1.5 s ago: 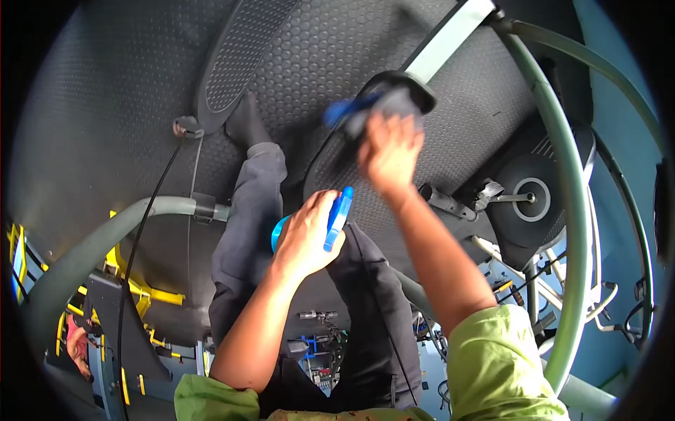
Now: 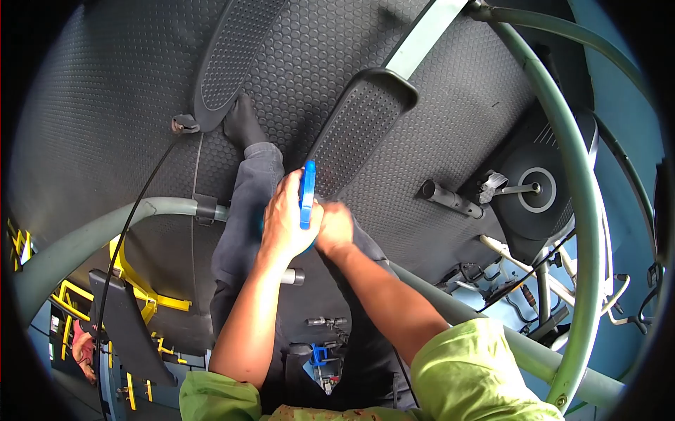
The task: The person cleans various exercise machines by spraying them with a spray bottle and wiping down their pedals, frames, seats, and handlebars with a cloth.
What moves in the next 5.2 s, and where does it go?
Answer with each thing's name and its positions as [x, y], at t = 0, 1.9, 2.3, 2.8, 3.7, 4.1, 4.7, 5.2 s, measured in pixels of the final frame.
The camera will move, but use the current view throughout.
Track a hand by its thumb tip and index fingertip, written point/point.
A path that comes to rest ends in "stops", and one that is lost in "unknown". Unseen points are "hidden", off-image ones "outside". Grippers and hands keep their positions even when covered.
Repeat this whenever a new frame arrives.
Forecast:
blue spray bottle: [304, 210] [294, 216] [284, 200] [207, 178] [193, 176] [202, 182] [198, 167] [219, 176]
grey and blue cleaning cloth: hidden [310, 163] [313, 179] [229, 23] [237, 50] [203, 148] [272, 1] outside
left hand: [311, 201]/[300, 169] [311, 215]/[305, 180] [291, 190]/[276, 157] [209, 167]/[180, 143] [194, 166]/[169, 136] [206, 170]/[191, 143] [203, 156]/[180, 131] [222, 159]/[207, 137]
right hand: [311, 223]/[312, 217] [294, 205]/[293, 192] [319, 199]/[316, 168] [208, 72]/[198, 45] [241, 62]/[249, 42] [204, 143]/[206, 154] [272, 10]/outside outside

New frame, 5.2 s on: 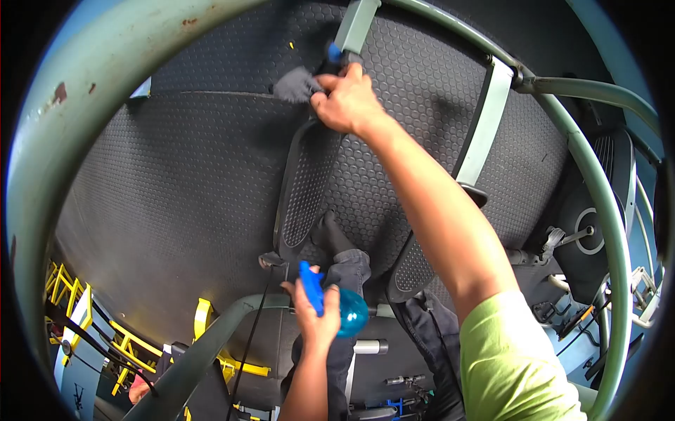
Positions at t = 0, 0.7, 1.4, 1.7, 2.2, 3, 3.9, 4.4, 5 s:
blue spray bottle: [332, 303] [342, 296] [370, 377] outside outside hidden hidden hidden hidden
grey and blue cleaning cloth: [311, 79] [343, 39] [426, 262] [420, 354] outside hidden outside hidden hidden
left hand: [333, 289]/[314, 270] [347, 289]/[328, 265] [373, 371]/[356, 347] outside outside unknown
right hand: [323, 94]/[325, 78] [346, 56]/[355, 54] [467, 246]/[431, 242] [424, 365]/[414, 340] outside unknown

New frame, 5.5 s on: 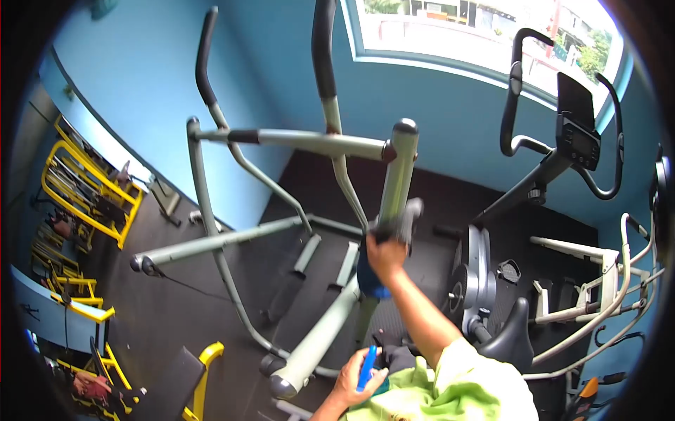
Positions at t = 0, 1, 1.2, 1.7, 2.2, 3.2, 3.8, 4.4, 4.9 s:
blue spray bottle: [369, 374] [372, 347] [368, 353] [364, 363] [363, 366] outside [364, 405] stops
grey and blue cleaning cloth: [388, 244] [394, 220] [389, 152] [403, 169] [383, 226] [355, 323] [347, 362] [337, 372] [315, 367]
left hand: [387, 374]/[377, 351] [387, 342]/[371, 321] [384, 348]/[368, 327] [379, 362]/[364, 342] [375, 367]/[360, 349] outside/[342, 419] [367, 400]/[356, 397] stops
right hand: [370, 232]/[392, 215] [385, 209]/[389, 183] [385, 134]/[391, 120] [406, 151]/[387, 150] [376, 201]/[369, 205] [355, 320]/[359, 305] [357, 361]/[341, 351] [346, 373]/[339, 366] [313, 367]/[318, 364]

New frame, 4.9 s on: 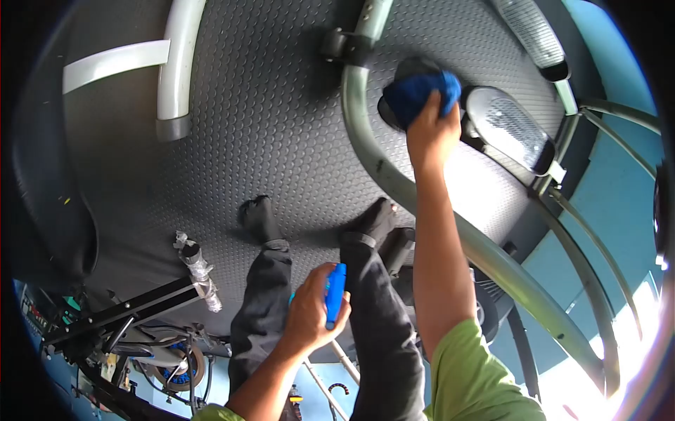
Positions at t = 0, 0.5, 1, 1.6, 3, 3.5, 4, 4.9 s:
blue spray bottle: [328, 298] outside hidden hidden hidden outside outside outside
grey and blue cleaning cloth: [418, 95] outside hidden outside outside outside outside outside
left hand: [345, 296]/[334, 266] outside unknown
right hand: [426, 92]/[427, 102] outside unknown

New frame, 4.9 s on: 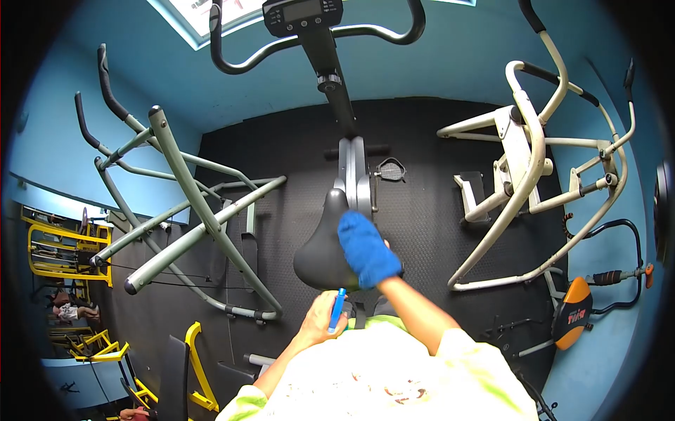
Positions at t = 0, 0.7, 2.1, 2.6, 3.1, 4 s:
blue spray bottle: [336, 314] [309, 315] [270, 319] [269, 313] [273, 315] [306, 311]
grey and blue cleaning cloth: [366, 249] [341, 223] [328, 215] [321, 257] [362, 269] [371, 285]
left hand: [343, 315]/[342, 294] [316, 314]/[318, 297] [272, 324]/[272, 306] [274, 316]/[275, 299] [278, 317]/[283, 303] [311, 313]/[317, 295]
right hand: [353, 246]/[352, 226] [330, 222]/[347, 202] [323, 202]/[334, 189] [295, 281]/[299, 268] [355, 289]/[340, 278] [341, 313]/[341, 301]

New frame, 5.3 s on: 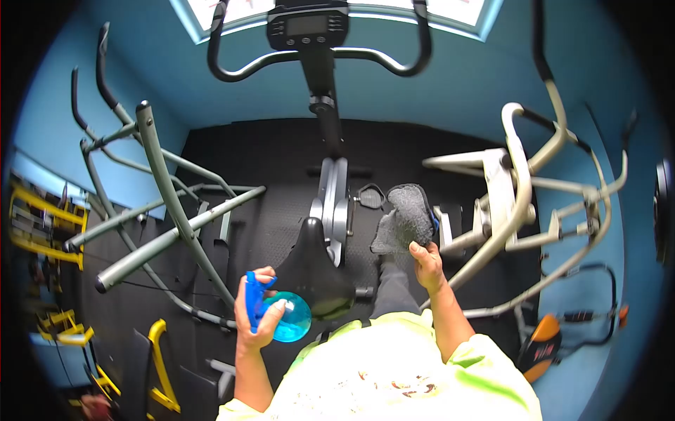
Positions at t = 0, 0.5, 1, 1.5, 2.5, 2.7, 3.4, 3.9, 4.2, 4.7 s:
blue spray bottle: [274, 310] [286, 200] [300, 214] [299, 213] [293, 217] stops
grey and blue cleaning cloth: [407, 219] [333, 246] [328, 268] [330, 254] [319, 280] [338, 272] [298, 272] [316, 265] [339, 278] [325, 228]
left hand: [280, 304]/[268, 278] [285, 195]/[268, 183] [299, 208]/[287, 196] [299, 210]/[286, 196] [296, 217]/[287, 205] [297, 217]/[287, 204] [289, 218]/[278, 201] [294, 221]/[288, 208] stops
right hand: [414, 243]/[403, 239] [347, 255]/[345, 265] [327, 281]/[338, 291] [336, 258]/[329, 263] [339, 289]/[330, 284] [349, 273]/[345, 270] [301, 263]/[306, 271] [333, 272]/[329, 263] [342, 284]/[340, 277] [332, 241]/[324, 230]

